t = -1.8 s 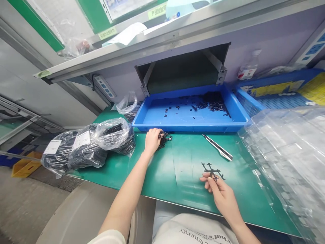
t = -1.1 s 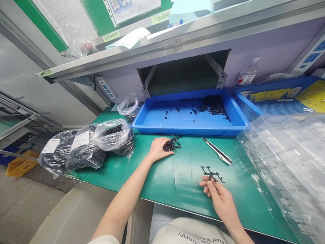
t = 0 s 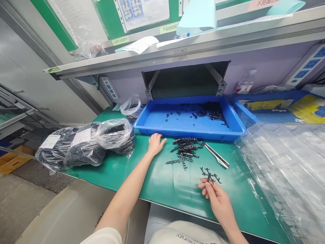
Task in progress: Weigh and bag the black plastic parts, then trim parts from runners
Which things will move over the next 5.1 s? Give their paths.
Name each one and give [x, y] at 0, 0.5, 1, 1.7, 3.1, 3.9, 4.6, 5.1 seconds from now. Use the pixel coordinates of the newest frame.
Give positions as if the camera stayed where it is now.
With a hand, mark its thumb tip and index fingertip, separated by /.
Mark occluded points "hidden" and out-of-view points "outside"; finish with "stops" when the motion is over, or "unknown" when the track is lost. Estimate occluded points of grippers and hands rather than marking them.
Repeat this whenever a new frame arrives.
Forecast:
black branched plastic runner: [210, 176] [197, 159] hidden hidden hidden hidden hidden hidden
black branched plastic runner: hidden hidden hidden [192, 105] [189, 156] [192, 152] [107, 166] hidden
left hand: [165, 140]/[163, 137] [179, 146]/[178, 141] unknown
right hand: [206, 183]/[200, 185] [189, 165]/[185, 166] [163, 128]/[159, 128] [193, 105]/[192, 105] [185, 155]/[183, 163] [189, 152]/[186, 156] [131, 154]/[129, 151] [182, 110]/[178, 110]

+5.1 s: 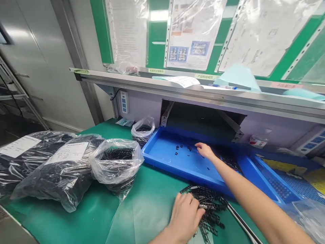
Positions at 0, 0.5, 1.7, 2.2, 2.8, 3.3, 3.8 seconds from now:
black branched plastic runner: hidden hidden hidden hidden hidden [208, 152] [202, 214]
left hand: [199, 207]/[197, 208] [203, 209]/[196, 210] [206, 204]/[196, 208] unknown
right hand: [197, 147]/[191, 145] [189, 147]/[185, 146] [172, 139]/[173, 142] [137, 120]/[142, 122] [213, 122]/[209, 120] [204, 157]/[200, 158] [198, 211]/[192, 214]

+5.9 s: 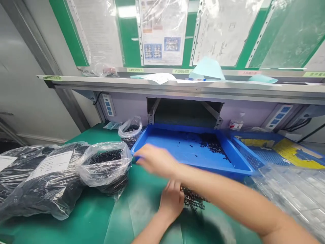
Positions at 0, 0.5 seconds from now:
left hand: [178, 190]/[182, 183] [179, 200]/[186, 194]
right hand: [141, 162]/[136, 158] [193, 118]/[190, 118]

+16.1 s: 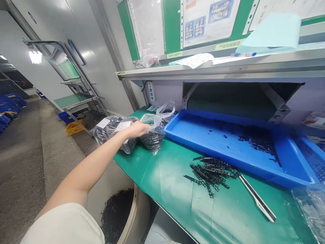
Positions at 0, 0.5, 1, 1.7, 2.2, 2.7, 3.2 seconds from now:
silver utility knife: [257, 198] [257, 198] [257, 198] [263, 213] [242, 233] [222, 233] [220, 237]
small black plastic part with rings: hidden hidden hidden hidden [213, 203] [211, 210] [212, 218]
left hand: [147, 133]/[146, 132] [151, 140]/[155, 130] [201, 174]/[203, 173] [208, 182]/[209, 181] [215, 210]/[214, 206] [211, 218]/[210, 213] [212, 223]/[210, 219]

